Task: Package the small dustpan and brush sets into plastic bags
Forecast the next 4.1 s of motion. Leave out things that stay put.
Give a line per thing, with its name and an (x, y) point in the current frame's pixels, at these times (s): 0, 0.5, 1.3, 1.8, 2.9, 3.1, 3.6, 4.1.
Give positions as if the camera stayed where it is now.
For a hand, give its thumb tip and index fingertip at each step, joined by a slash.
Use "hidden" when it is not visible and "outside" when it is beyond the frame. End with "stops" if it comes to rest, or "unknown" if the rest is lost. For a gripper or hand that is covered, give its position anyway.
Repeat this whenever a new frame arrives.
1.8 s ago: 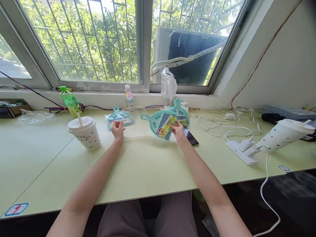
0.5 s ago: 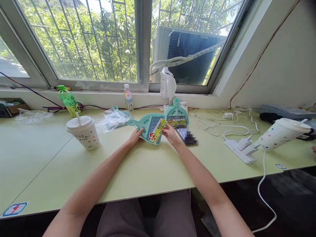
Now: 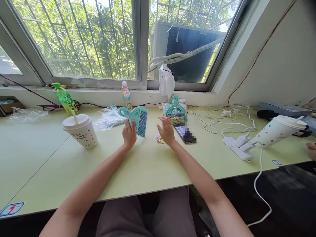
teal dustpan: (137, 120) (150, 125) (140, 139) (152, 140) (154, 147) (155, 144) (143, 127) (144, 128)
small teal brush: (139, 120) (153, 123) (155, 139) (153, 141) (154, 147) (155, 144) (144, 128) (145, 129)
colorful label card: (160, 140) hidden hidden hidden hidden hidden (160, 138) (164, 124)
left hand: (134, 122)/(133, 121) (149, 133)/(145, 134) (142, 125)/(143, 131) (150, 133)/(150, 130) (153, 137)/(152, 136) (151, 134)/(152, 132) (140, 127)/(139, 124) (143, 129)/(138, 122)
right hand: (158, 126)/(157, 117) (150, 129)/(151, 126) (152, 128)/(157, 131) (153, 126)/(155, 126) (150, 132)/(155, 134) (155, 125)/(155, 130) (158, 134)/(155, 131) (166, 118)/(164, 116)

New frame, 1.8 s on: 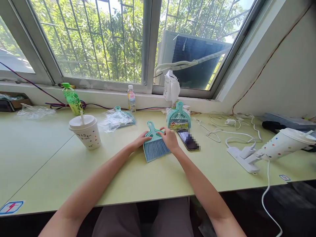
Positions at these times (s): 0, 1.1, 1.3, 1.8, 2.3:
teal dustpan: (155, 145) (157, 152) (158, 149) (147, 130) (147, 132)
small teal brush: (156, 145) (156, 152) (158, 150) (148, 132) (148, 133)
colorful label card: hidden hidden hidden (162, 143) (168, 129)
left hand: (153, 137)/(153, 134) (157, 141)/(155, 141) (155, 139)/(156, 137) (144, 131)/(142, 128) (147, 133)/(141, 126)
right hand: (157, 130)/(159, 131) (154, 137)/(158, 139) (159, 129)/(158, 135) (160, 138)/(158, 136) (171, 123)/(168, 121)

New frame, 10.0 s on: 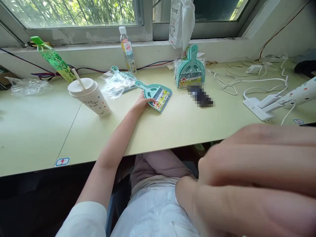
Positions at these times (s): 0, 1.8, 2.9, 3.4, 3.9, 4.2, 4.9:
teal dustpan: (156, 96) (154, 92) hidden (175, 86) (168, 89) (168, 90) (164, 92)
small teal brush: (157, 96) (155, 91) hidden (176, 86) (170, 88) (169, 89) (166, 91)
colorful label card: (161, 99) (160, 95) hidden (180, 90) (175, 92) (174, 92) (171, 94)
clear plastic bag: (117, 84) (117, 84) (121, 79) (141, 100) (140, 102) (135, 102) (132, 78)
left hand: (157, 99)/(151, 91) (153, 96)/(146, 88) (127, 89)/(134, 84) (132, 101)/(138, 103) (153, 103)/(153, 102) (142, 103)/(146, 104) (130, 93)/(135, 88)

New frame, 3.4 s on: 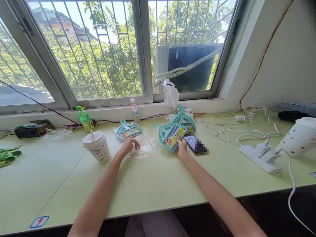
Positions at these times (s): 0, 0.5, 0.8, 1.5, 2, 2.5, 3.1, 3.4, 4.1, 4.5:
teal dustpan: (170, 135) (164, 137) (164, 138) (161, 140) (160, 141) (162, 136) stops
small teal brush: (171, 134) (166, 137) (165, 137) (162, 139) (161, 140) (163, 135) stops
colorful label card: (175, 138) (170, 140) (170, 140) (167, 142) (165, 143) (168, 140) stops
clear plastic bag: (140, 147) (139, 149) (135, 149) (135, 129) (147, 128) (150, 122) (158, 129) (159, 132) stops
left hand: (133, 147)/(138, 150) (151, 150)/(151, 148) (142, 149)/(145, 150) (132, 141)/(137, 136) (142, 141)/(149, 136) (137, 132)/(135, 129) (156, 141)/(157, 138) (162, 145)/(160, 139) (161, 144)/(161, 143) (165, 147)/(160, 140)
right hand: (175, 137)/(177, 137) (170, 138)/(171, 137) (169, 138)/(172, 137) (166, 140)/(168, 138) (164, 141)/(166, 140) (167, 138)/(169, 137) stops

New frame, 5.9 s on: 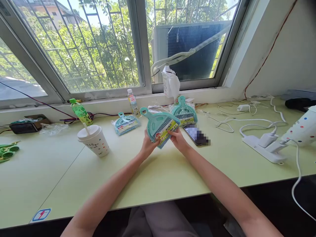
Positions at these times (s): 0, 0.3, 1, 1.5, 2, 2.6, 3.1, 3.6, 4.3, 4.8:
teal dustpan: (160, 126) (163, 127) (163, 125) (162, 125) (161, 125) (164, 125) (164, 124) (162, 126) (154, 126) (153, 130)
small teal brush: (161, 126) (164, 126) (164, 125) (163, 126) (162, 126) (164, 124) (164, 124) (162, 125) (155, 126) (153, 130)
colorful label card: (166, 132) (168, 131) (167, 132) (165, 132) (164, 132) (167, 130) (166, 130) (165, 131) (156, 131) (154, 135)
clear plastic bag: (160, 124) (163, 125) (163, 125) (162, 125) (161, 125) (164, 125) (164, 124) (162, 126) (154, 128) (153, 131)
left hand: (162, 140)/(152, 126) (163, 138)/(157, 131) (163, 137)/(163, 134) (162, 137)/(160, 135) (160, 136)/(158, 134) (161, 135)/(163, 134) (160, 136)/(163, 132) (160, 137)/(157, 133) (149, 134)/(148, 131) (144, 134)/(144, 131)
right hand: (169, 130)/(171, 124) (169, 130)/(174, 125) (168, 131)/(172, 126) (167, 131)/(170, 128) (166, 134)/(168, 129) (167, 132)/(172, 128) (167, 132)/(172, 128) (165, 133)/(168, 129) (164, 130)/(163, 136) (165, 134)/(161, 133)

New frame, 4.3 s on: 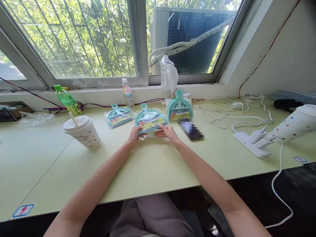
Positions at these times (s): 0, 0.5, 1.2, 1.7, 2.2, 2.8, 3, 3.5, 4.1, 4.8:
teal dustpan: (150, 120) (148, 124) (149, 123) (154, 126) (157, 122) (128, 117) (115, 117) stops
small teal brush: (150, 119) (148, 123) (149, 123) (154, 125) (157, 121) (128, 116) (115, 117) stops
colorful label card: (151, 124) (149, 128) (150, 129) (155, 131) (158, 128) (130, 122) (118, 121) stops
clear plastic bag: (150, 121) (148, 124) (149, 124) (154, 126) (157, 123) (128, 118) (115, 118) stops
bagged teal dustpan and brush set: (179, 108) (179, 108) (179, 108) (179, 108) (179, 108) (179, 108) (179, 108) (179, 108) (179, 107) (151, 126)
left hand: (143, 128)/(143, 125) (139, 127)/(138, 124) (143, 132)/(145, 127) (146, 129)/(150, 128) (149, 130)/(137, 118) (121, 125)/(115, 116) (111, 125)/(102, 119) (114, 123)/(109, 115) (127, 125)/(131, 122) (136, 119)/(144, 120)
right hand: (159, 124)/(158, 130) (160, 129)/(156, 127) (162, 125)/(161, 127) (163, 127)/(163, 125) unknown

